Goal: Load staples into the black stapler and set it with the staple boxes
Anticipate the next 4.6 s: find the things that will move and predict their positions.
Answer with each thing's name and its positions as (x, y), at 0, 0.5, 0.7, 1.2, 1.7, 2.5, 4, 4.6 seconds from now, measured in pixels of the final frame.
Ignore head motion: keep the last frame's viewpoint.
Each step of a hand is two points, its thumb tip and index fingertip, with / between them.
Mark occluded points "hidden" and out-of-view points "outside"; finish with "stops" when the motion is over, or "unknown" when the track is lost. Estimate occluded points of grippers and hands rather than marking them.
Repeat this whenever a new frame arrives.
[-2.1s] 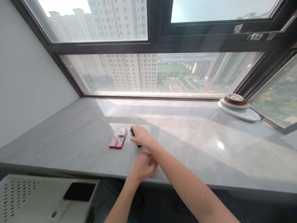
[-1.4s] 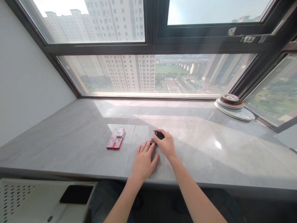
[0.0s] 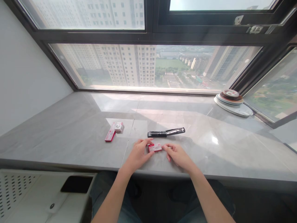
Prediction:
black stapler: (166, 133) (166, 133) (166, 133) (166, 133) (166, 133) (168, 139) (167, 138) (156, 139)
red staple box: (155, 147) (163, 146) (161, 147) (160, 146) (161, 148) stops
left hand: (152, 151)/(154, 139) (156, 150)/(158, 139) (156, 150)/(158, 138) (156, 150)/(158, 139) (155, 144)/(157, 142) stops
right hand: (164, 146)/(163, 151) (171, 144)/(174, 148) (166, 144)/(166, 145) (164, 145)/(163, 146) (167, 151)/(164, 146) (160, 140)/(158, 139) (178, 134)/(177, 132) (159, 141)/(159, 138)

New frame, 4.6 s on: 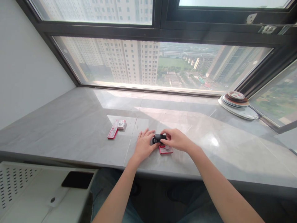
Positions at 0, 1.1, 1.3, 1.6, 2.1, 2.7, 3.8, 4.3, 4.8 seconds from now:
black stapler: (160, 139) (167, 141) stops
red staple box: (166, 149) (161, 145) (162, 145) (162, 146) (162, 146) (162, 146) (162, 146) (162, 150) (162, 151)
red staple box: (113, 133) (113, 133) (113, 133) (113, 133) (135, 142) (161, 144) stops
red staple box: (116, 125) (116, 125) (116, 125) (116, 125) (116, 125) (116, 125) (116, 125) (114, 124) (138, 141)
left hand: (159, 143)/(158, 138) (157, 152)/(163, 134) (158, 153)/(163, 134) (134, 135)/(131, 127) (136, 146)/(134, 136) (163, 153)/(165, 140) (166, 156)/(164, 133) (118, 123)/(116, 121) (139, 137)/(137, 137)
right hand: (163, 140)/(163, 138) (165, 138)/(166, 142) (165, 138)/(167, 140) (166, 138)/(168, 137) (166, 139)/(168, 137) (167, 138)/(167, 137) (164, 152)/(168, 136) (164, 153)/(170, 135) (164, 153)/(166, 137)

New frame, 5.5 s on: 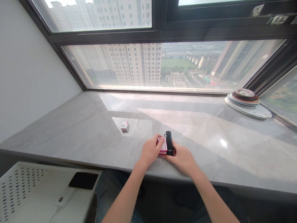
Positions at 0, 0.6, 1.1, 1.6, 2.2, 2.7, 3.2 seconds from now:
black stapler: (169, 143) (169, 144) (169, 144) (168, 143) (170, 143) (213, 140) (224, 143)
red staple box: hidden hidden (164, 155) hidden hidden (211, 150) (223, 152)
red staple box: (163, 153) (163, 153) (163, 151) (162, 152) (164, 154) (208, 149) (219, 150)
red staple box: (162, 144) (163, 145) (162, 146) (162, 146) (164, 148) (208, 145) (219, 145)
small white patterned box: (125, 127) (125, 127) (137, 127) (160, 135) (161, 135) (200, 132) (209, 134)
left hand: (162, 139)/(163, 140) (163, 140)/(163, 141) (136, 123)/(135, 130) (161, 134)/(158, 142) (164, 143)/(162, 136) (203, 142)/(203, 137) (212, 135)/(206, 144)
right hand: (165, 155)/(166, 142) (164, 155)/(166, 140) (164, 155)/(166, 139) (164, 156)/(165, 142) (166, 156)/(167, 146) (208, 153)/(208, 149) (227, 156)/(229, 141)

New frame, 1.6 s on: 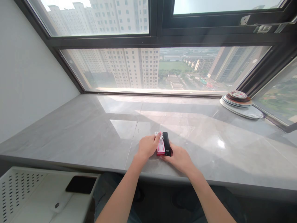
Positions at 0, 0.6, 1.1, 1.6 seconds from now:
black stapler: (167, 144) (168, 144) (209, 140) (220, 143)
red staple box: hidden hidden (205, 151) (214, 152)
red staple box: (161, 153) (162, 155) (205, 149) (214, 150)
red staple box: (161, 147) (162, 148) (204, 145) (215, 145)
small white patterned box: (158, 136) (160, 136) (196, 133) (205, 134)
left hand: (159, 135)/(157, 143) (163, 144)/(161, 137) (200, 142)/(200, 137) (208, 135)/(203, 144)
right hand: (163, 156)/(163, 143) (164, 157)/(165, 146) (204, 153)/(205, 148) (223, 155)/(224, 141)

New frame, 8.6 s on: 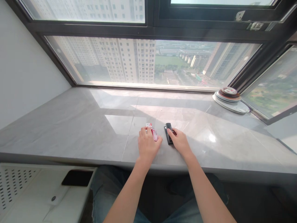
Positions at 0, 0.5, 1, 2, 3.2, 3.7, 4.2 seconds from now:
black stapler: (169, 134) (172, 135) (172, 136) (173, 136) (158, 133) (157, 132) (164, 132)
red staple box: (151, 136) (151, 136) (151, 136) (151, 136) (151, 136) (151, 136) (158, 138)
red staple box: hidden (143, 137) (146, 137) (133, 127) stops
red staple box: (154, 134) (141, 135) (145, 134) (125, 133) (124, 137) stops
left hand: (157, 137)/(153, 128) (147, 135)/(145, 131) (146, 135)/(145, 137) (130, 132)/(126, 130) (157, 147)/(156, 137) (154, 148)/(155, 136) (150, 148)/(151, 142)
right hand: (168, 130)/(168, 135) (174, 132)/(173, 133) (173, 132)/(172, 133) (173, 132)/(172, 133) (161, 134)/(157, 129) (161, 123)/(161, 124) (175, 136)/(174, 137)

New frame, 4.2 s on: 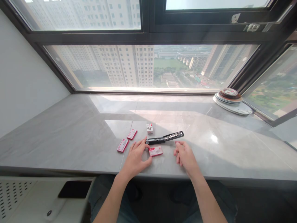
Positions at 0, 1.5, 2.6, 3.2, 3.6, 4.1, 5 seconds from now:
red staple box: (155, 151) (148, 151) (148, 151) (148, 151) (147, 152) (155, 150) (156, 151)
silver strip of staples: hidden hidden (144, 141) (147, 146) (149, 150) hidden hidden
left hand: (149, 157)/(151, 150) (149, 156)/(151, 147) (148, 155)/(151, 148) (149, 155)/(151, 146) (148, 155)/(151, 147) (149, 154)/(149, 147) (152, 148)/(153, 142)
right hand: (175, 143)/(175, 144) (153, 141)/(153, 142) (150, 143)/(147, 140) (144, 141)/(145, 143) (153, 149)/(152, 151) (166, 148)/(167, 150) (181, 142)/(182, 133)

